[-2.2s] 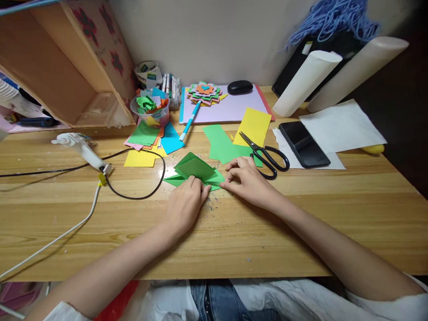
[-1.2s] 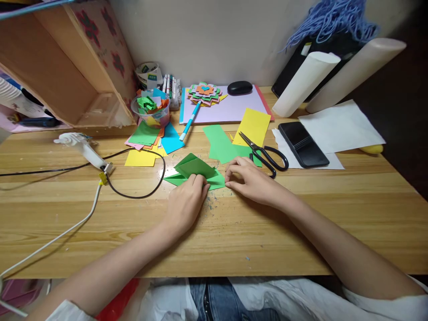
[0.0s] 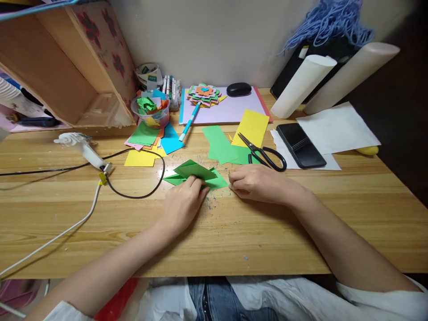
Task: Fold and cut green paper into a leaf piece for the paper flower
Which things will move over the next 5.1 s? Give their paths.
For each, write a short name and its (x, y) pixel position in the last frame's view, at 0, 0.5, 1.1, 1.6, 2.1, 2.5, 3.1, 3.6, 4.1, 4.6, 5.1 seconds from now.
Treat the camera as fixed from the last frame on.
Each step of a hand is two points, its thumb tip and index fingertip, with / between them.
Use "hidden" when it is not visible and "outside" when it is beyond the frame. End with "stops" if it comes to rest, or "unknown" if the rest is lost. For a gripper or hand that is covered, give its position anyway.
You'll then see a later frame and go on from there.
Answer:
folded green paper piece: (195, 175) (192, 176) (191, 178) (198, 167) (199, 163) (203, 169) stops
left hand: (231, 189)/(225, 189) (230, 191)/(227, 192) (232, 193)/(229, 194) (231, 190)/(228, 203) (220, 177)/(222, 187) (219, 184)/(218, 179) (222, 190)/(221, 188) (219, 188)/(219, 186) stops
right hand: (259, 186)/(268, 197) (240, 176)/(230, 167) (238, 176)/(235, 174) (246, 167)/(249, 169) (235, 196)/(233, 186) (234, 193)/(231, 194) (229, 186)/(232, 189) stops

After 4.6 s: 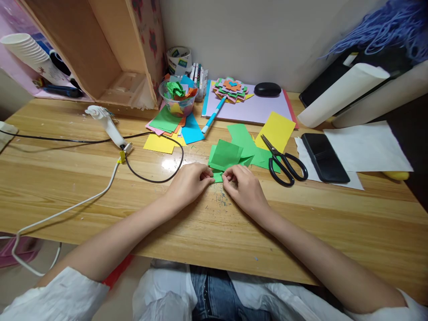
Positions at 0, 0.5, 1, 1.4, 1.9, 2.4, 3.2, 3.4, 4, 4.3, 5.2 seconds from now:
folded green paper piece: (225, 160) (224, 159) (225, 159) (224, 159) (225, 160) (226, 160) (223, 159) (223, 159) (225, 156) (235, 163) (228, 169)
left hand: (238, 182)/(237, 181) (237, 183)/(236, 179) (232, 183)/(235, 179) (233, 182)/(234, 178) (241, 180)/(232, 177) (244, 179)/(238, 177) (233, 183)/(235, 177) (229, 184)/(234, 177) (242, 165)/(239, 143) (239, 169)/(253, 167) (250, 171)/(247, 174)
right hand: (250, 178)/(250, 182) (250, 179)/(249, 182) (250, 179)/(249, 181) (249, 179)/(245, 177) (252, 185)/(252, 189) (259, 182)/(255, 185) (252, 187)/(250, 188) (255, 186)/(256, 190) (255, 184)/(250, 187) (291, 151)/(258, 174) (258, 171)/(252, 174)

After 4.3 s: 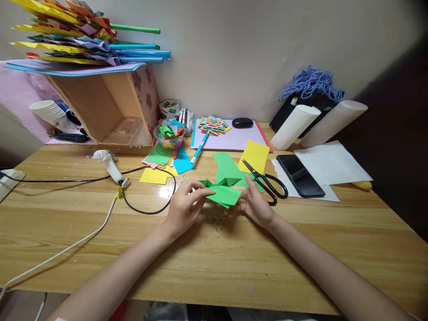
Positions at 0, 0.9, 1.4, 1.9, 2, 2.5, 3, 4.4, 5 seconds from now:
folded green paper piece: (223, 192) (218, 197) (217, 199) (216, 203) (216, 203) (216, 203) (215, 201) (187, 168) (195, 173)
black scissors: (263, 181) (263, 181) (263, 181) (263, 181) (263, 181) (263, 181) (263, 181) (234, 212) (233, 217)
left hand: (226, 197)/(238, 194) (236, 198)/(235, 201) (234, 196)/(233, 206) (234, 197)/(229, 210) (234, 197)/(229, 211) (237, 199)/(234, 213) (241, 206)/(240, 212) (216, 173)/(218, 192) (223, 180)/(224, 193)
right hand: (266, 178)/(244, 199) (244, 197)/(241, 200) (244, 195)/(246, 206) (243, 202)/(239, 201) (242, 203)/(239, 199) (242, 201)/(241, 208) (243, 201)/(246, 209) (270, 206)/(246, 222) (268, 211)/(245, 229)

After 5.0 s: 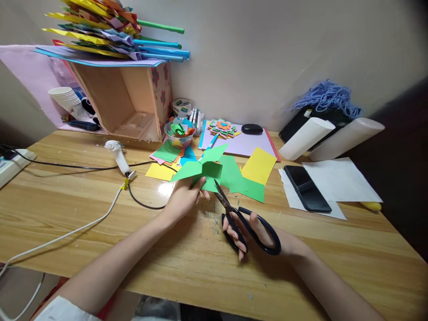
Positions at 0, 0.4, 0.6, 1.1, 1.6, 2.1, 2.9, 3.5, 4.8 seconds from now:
folded green paper piece: (204, 170) (204, 170) (203, 170) (202, 169) (205, 172) (204, 172) (208, 176) (212, 180) (207, 174)
left hand: (231, 180)/(231, 193) (232, 180)/(231, 194) (231, 178)/(231, 194) (230, 178)/(230, 195) (233, 181)/(233, 201) (228, 175)/(227, 195) (231, 179)/(226, 202) (235, 183)/(229, 207) (231, 177)/(227, 192)
right hand: (276, 217)/(248, 231) (273, 218)/(251, 233) (268, 220)/(252, 232) (256, 222)/(257, 229) (261, 218)/(251, 231) (253, 220)/(252, 228) (257, 217)/(247, 227) (258, 216)/(247, 225) (256, 218)/(253, 226)

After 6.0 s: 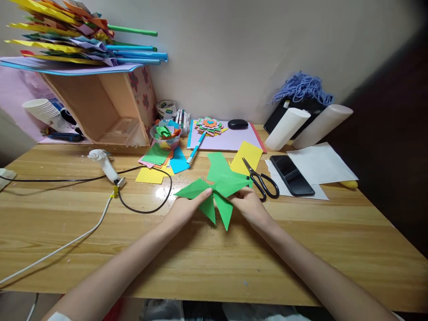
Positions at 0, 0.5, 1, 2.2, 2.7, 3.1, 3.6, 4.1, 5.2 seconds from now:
folded green paper piece: (214, 193) (232, 189) (211, 195) (206, 198) (206, 200) (205, 200) (207, 198) (209, 202) (209, 197)
left hand: (234, 190)/(235, 187) (226, 180)/(240, 195) (235, 194)/(237, 194) (236, 195)/(234, 189) (235, 195)/(233, 191) (238, 199)/(234, 189) (236, 198)/(231, 191) (238, 206)/(237, 200) (239, 200)/(237, 192)
right hand: (244, 195)/(241, 192) (262, 193)/(258, 192) (252, 197)/(243, 193) (249, 195)/(254, 196) (247, 196)/(254, 199) (246, 197)/(255, 196) (248, 194)/(251, 188) (243, 200)/(247, 194) (243, 201)/(248, 204)

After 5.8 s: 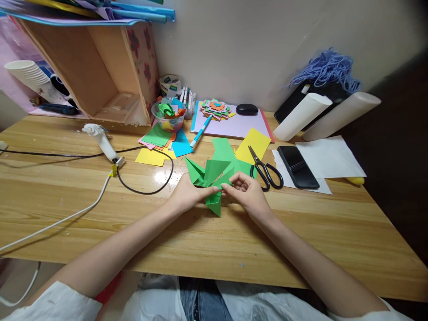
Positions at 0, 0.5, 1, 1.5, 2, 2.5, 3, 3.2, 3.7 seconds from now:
left hand: (245, 191)/(242, 178) (242, 188)/(240, 175) (239, 189)/(238, 175) (237, 190)/(228, 185) (239, 186)/(235, 181) (238, 184)/(232, 177) (242, 186)/(236, 176) (243, 190)/(237, 180) (242, 191)/(238, 180)
right hand: (246, 187)/(255, 188) (250, 183)/(254, 175) (246, 187)/(244, 185) (252, 194)/(236, 187) (253, 196)/(237, 188) (258, 187)/(244, 187) (243, 191)/(241, 187) (242, 192)/(242, 192) (241, 193)/(243, 195)

